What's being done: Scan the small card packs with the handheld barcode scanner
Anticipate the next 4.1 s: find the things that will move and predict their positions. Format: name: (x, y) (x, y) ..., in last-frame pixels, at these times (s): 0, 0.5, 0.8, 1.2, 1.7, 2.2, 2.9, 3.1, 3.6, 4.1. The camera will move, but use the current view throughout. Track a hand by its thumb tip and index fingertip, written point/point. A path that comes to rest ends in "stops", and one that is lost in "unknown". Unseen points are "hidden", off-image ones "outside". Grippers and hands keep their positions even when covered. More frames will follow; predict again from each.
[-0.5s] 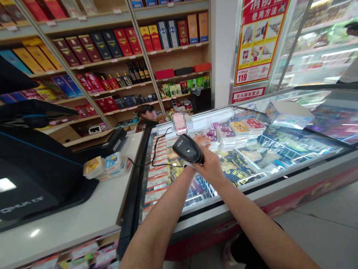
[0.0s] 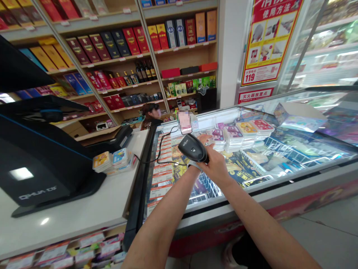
black handheld barcode scanner: (194, 149) (190, 152) (189, 154) (187, 157) (185, 161) stops
yellow card pack: (101, 160) (101, 160) (101, 160) (101, 160) (101, 160) (100, 160) (99, 163) (100, 159) (147, 157) (150, 159)
right hand: (196, 158)/(199, 151) (194, 161)/(196, 153) (193, 163)/(194, 155) (192, 166)/(192, 156) (192, 169)/(190, 161) stops

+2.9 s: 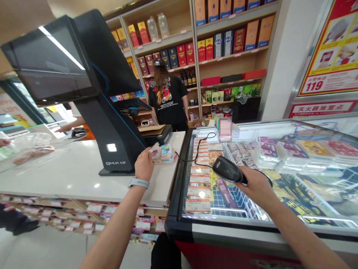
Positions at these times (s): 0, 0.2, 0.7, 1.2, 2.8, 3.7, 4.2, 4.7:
yellow card pack: (154, 152) (157, 149) (192, 155) (194, 158) (194, 157) stops
left hand: (151, 154)/(151, 148) (155, 154)/(155, 150) (191, 160)/(190, 155) (193, 164)/(191, 160) (195, 165)/(189, 156) stops

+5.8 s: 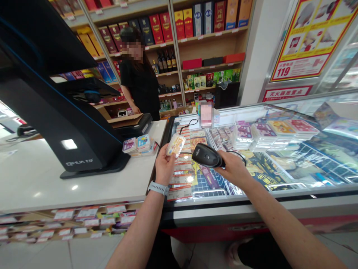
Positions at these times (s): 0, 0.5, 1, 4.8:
black handheld barcode scanner: (207, 156) (207, 156) (207, 156) (213, 150)
yellow card pack: (176, 145) (176, 145) (176, 145) (252, 129)
left hand: (176, 153)/(170, 144) (176, 153)/(170, 144) (176, 153)/(169, 144) (213, 148)/(215, 142)
right hand: (213, 165)/(213, 159) (213, 165)/(213, 159) (213, 164)/(212, 156) (217, 159)/(219, 151)

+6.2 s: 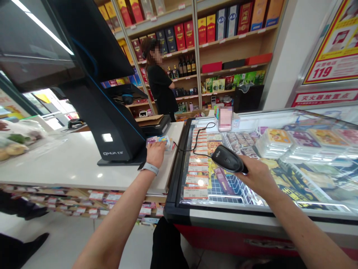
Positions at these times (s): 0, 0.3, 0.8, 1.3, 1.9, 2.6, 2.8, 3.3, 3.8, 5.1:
blue card pack: (162, 140) (163, 140) (165, 136) (185, 144) (185, 143) (194, 149) (192, 147) (194, 146) (195, 144) (197, 144)
left hand: (165, 148)/(166, 143) (164, 148)/(166, 143) (161, 141)/(160, 136) (178, 147)/(179, 146) (181, 149)/(180, 148) (193, 153)/(191, 146) (189, 150)/(189, 147) (197, 153)/(192, 144) stops

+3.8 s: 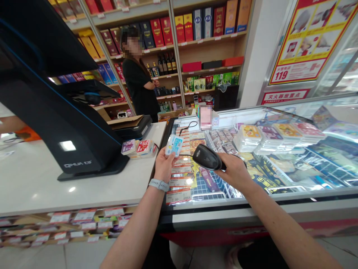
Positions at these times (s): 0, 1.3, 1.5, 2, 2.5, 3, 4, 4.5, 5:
blue card pack: (175, 146) (176, 146) (176, 146) (176, 146) (177, 147) (184, 137) (255, 131) stops
left hand: (176, 152)/(171, 147) (177, 153)/(172, 147) (178, 152)/(172, 147) (178, 153)/(173, 147) (178, 153)/(174, 148) (185, 142)/(181, 139) (252, 134)/(254, 134) (251, 135)/(252, 133) (248, 138)/(250, 132)

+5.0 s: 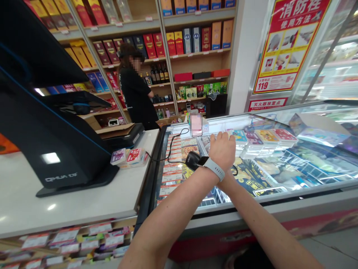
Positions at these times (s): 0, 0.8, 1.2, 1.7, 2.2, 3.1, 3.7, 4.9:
purple card pack: (118, 156) (118, 156) (115, 156) (117, 157) (109, 157) (118, 157) (159, 156) (159, 154)
left hand: (231, 145)/(233, 138) (169, 160)/(171, 152) (131, 168)/(127, 153) (119, 166)/(121, 158) (103, 166)/(102, 161) (119, 164)/(114, 161) (154, 156)/(155, 156) (160, 159)/(156, 154)
right hand: (206, 165)/(203, 161) (203, 171)/(201, 164) stops

